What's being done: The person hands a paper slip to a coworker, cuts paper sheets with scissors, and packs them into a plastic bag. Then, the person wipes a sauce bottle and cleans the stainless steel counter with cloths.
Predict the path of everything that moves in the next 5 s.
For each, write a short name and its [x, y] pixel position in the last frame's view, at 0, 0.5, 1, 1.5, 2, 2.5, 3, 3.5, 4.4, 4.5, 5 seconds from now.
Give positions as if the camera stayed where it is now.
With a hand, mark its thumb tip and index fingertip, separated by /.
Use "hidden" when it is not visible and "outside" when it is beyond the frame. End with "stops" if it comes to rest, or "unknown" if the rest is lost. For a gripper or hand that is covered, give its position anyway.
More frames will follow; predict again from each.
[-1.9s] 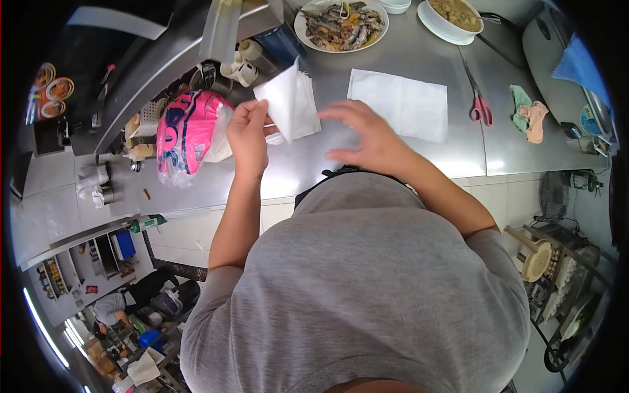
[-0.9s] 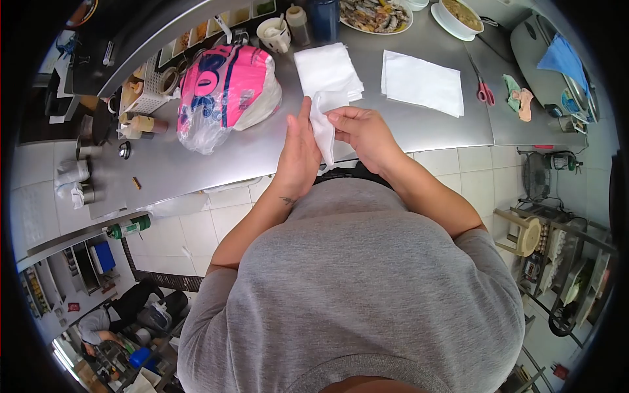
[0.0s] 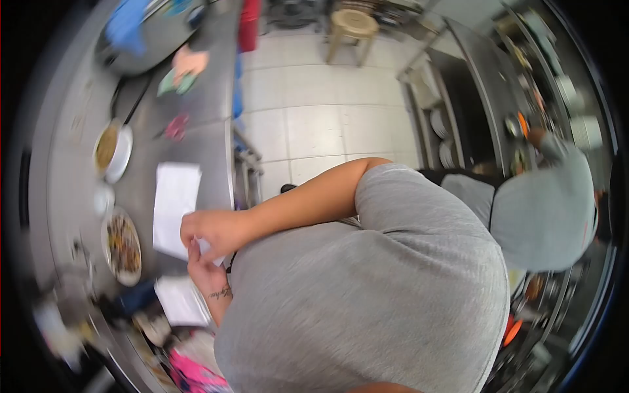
single white paper sheet: [206, 251] [275, 83] [267, 97] [222, 228] [188, 272] [177, 277] [182, 272] [163, 226] [166, 240] [169, 230] [147, 218]
left hand: [190, 241]/[195, 231] [248, 97]/[261, 97] [262, 112]/[255, 100] [205, 220]/[203, 207] [169, 281]/[163, 242] [174, 288]/[157, 255] [164, 268]/[169, 251] [158, 234]/[162, 221] [148, 248]/[152, 233] [149, 240]/[152, 228] [153, 245]/[143, 235]
right hand: [205, 262]/[193, 246] [279, 97]/[278, 96] [272, 96]/[271, 99] [211, 209]/[210, 200] [170, 256]/[175, 256] [172, 265]/[177, 266] [178, 275]/[170, 265] [180, 223]/[166, 224] [163, 232]/[166, 233] [157, 223]/[161, 227] [151, 170]/[153, 179]

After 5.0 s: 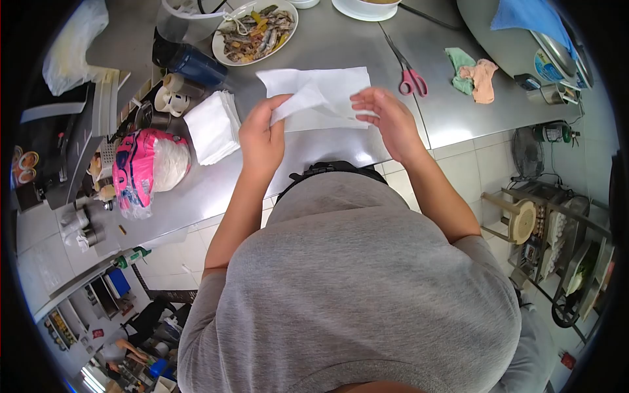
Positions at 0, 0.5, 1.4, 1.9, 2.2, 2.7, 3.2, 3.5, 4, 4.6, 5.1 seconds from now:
single white paper sheet: [310, 100] [260, 92] [297, 110] [318, 106] [324, 106] [316, 101] [320, 111] [320, 114] [315, 113] hidden hidden
wide stack of white paper sheets: [336, 86] [336, 86] [336, 86] [336, 86] [336, 86] [336, 86] [336, 86] [336, 86] [336, 86] [336, 86] [344, 108]
pink-handled scissors: [407, 71] [407, 71] [407, 71] [407, 71] [407, 71] [407, 71] [407, 71] [407, 71] [407, 71] [407, 71] [425, 98]
left hand: [277, 117]/[286, 99] [216, 64]/[235, 52] [281, 89]/[264, 51] [268, 85]/[266, 84] [282, 101]/[271, 102] [274, 95]/[267, 98] [279, 106]/[271, 103] [274, 113]/[270, 101] [271, 113]/[268, 101] [319, 122]/[320, 98] [321, 103]/[314, 88]
right hand: [374, 97]/[361, 94] [322, 146]/[314, 84] [319, 80]/[311, 64] [369, 88]/[366, 89] [364, 80]/[369, 84] [354, 75]/[362, 76] [294, 96]/[288, 86] [285, 100]/[280, 93] [274, 98]/[275, 95] [366, 67]/[368, 54] [427, 109]/[433, 94]

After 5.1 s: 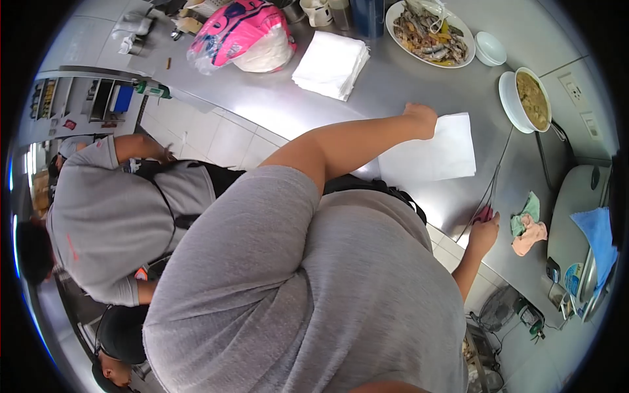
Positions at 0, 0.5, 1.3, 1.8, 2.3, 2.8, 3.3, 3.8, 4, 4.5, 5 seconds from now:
wide stack of white paper sheets: [432, 152] [546, 286] [556, 365] hidden hidden [542, 382] [429, 338] outside outside outside outside
pink-handled scissors: [486, 206] [486, 238] [484, 243] [489, 249] [488, 238] [489, 236] [483, 245] [462, 231] [460, 235] [461, 218] [468, 226]
left hand: [426, 134]/[431, 118] [476, 144]/[490, 138] [492, 184]/[523, 162] [504, 197]/[536, 176] [509, 190]/[540, 173] [497, 185]/[534, 168] [475, 189]/[514, 170] [425, 196]/[465, 163] [420, 196]/[456, 165] [400, 204]/[446, 161] [419, 192]/[472, 151]
right hand: [482, 216]/[495, 211] [471, 266]/[469, 236] [470, 288]/[475, 249] [468, 296]/[477, 247] [468, 284]/[480, 246] [472, 279]/[480, 241] [478, 295]/[466, 233] [468, 278]/[446, 222] [467, 279]/[442, 222] [453, 215]/[436, 214] [466, 284]/[459, 236]

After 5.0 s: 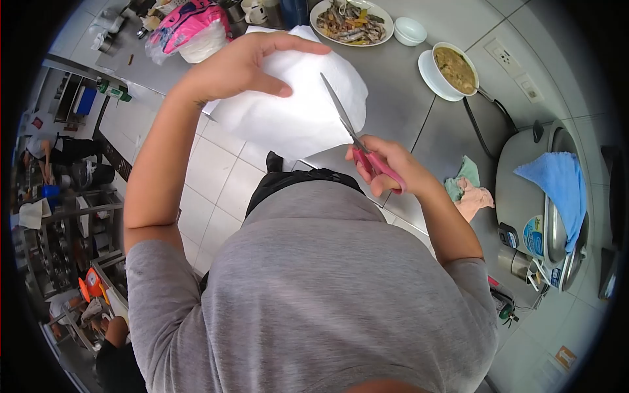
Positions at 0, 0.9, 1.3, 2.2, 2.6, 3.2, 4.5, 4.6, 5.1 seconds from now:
wide stack of white paper sheets: [297, 106] [295, 111] [271, 85] [189, 69] [208, 67] [230, 49] [216, 41] [237, 38] [258, 49]
pink-handled scissors: [358, 143] [338, 138] [324, 131] [245, 101] [273, 98] [345, 108] stops
left hand: [281, 94]/[323, 54] [278, 111]/[320, 67] [259, 87]/[299, 47] [187, 67]/[230, 40] [208, 57]/[243, 35] [204, 67]/[226, 48] [193, 15]/outside [201, 11]/outside [243, 49]/[243, 36]
right hand: [366, 201]/[353, 160] [335, 192]/[330, 154] [309, 181]/[312, 144] [182, 118]/[216, 103] [214, 103]/[241, 96] [305, 110]/[334, 95] [217, 41]/[227, 36] [244, 33]/[250, 33] [272, 45]/[292, 41]

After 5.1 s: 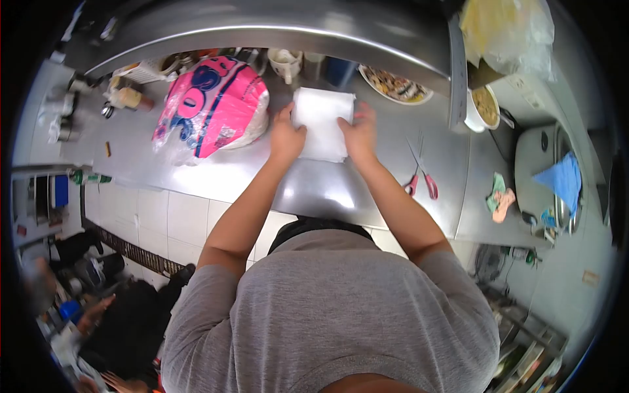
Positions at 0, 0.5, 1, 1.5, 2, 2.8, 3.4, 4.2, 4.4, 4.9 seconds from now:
thick stack of white napkins: [323, 126] [332, 155] [331, 195] [299, 323] [152, 86] hidden hidden hidden hidden hidden
pink and clear plastic bag: [213, 106] [213, 106] [211, 104] [169, 137] [177, 143] [205, 163] [252, 180] [209, 164] [185, 154] [230, 148]
left hand: [303, 126]/[292, 106] [318, 165]/[308, 140] [147, 128]/[136, 112] [92, 92]/[105, 79] [113, 97]/[128, 53] [132, 159]/[136, 141] [138, 174]/[151, 157] [168, 198]/[180, 141] [178, 194]/[180, 160] [225, 161]/[232, 147]
right hand: [341, 119]/[359, 110] [340, 154]/[337, 137] [357, 204]/[349, 161] [261, 233]/[255, 162] [163, 116]/[160, 90] [201, 111]/[198, 92] [213, 153]/[210, 135] [95, 185]/[83, 150] [89, 177]/[78, 152] [128, 186]/[106, 166]

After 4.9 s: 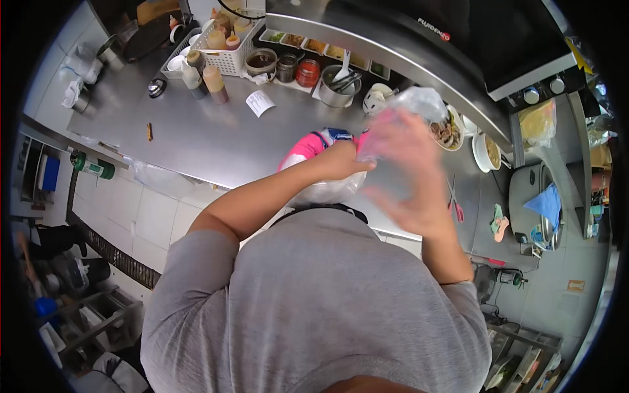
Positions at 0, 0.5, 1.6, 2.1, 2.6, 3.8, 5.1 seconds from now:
pink and clear plastic bag: [327, 162] [373, 173] [404, 214] [396, 251] [399, 338] [385, 312] [414, 236]
left hand: [372, 169]/[367, 159] [408, 177]/[412, 169] [417, 206]/[421, 197] [417, 232]/[411, 235] [396, 340]/[399, 337] [378, 318]/[380, 315] [415, 243]/[422, 235]
right hand: [398, 156]/[400, 129] [432, 231]/[429, 237] [421, 210]/[424, 206] [404, 244]/[411, 239] [393, 339]/[397, 338] [378, 312]/[380, 315] [408, 251]/[418, 250]

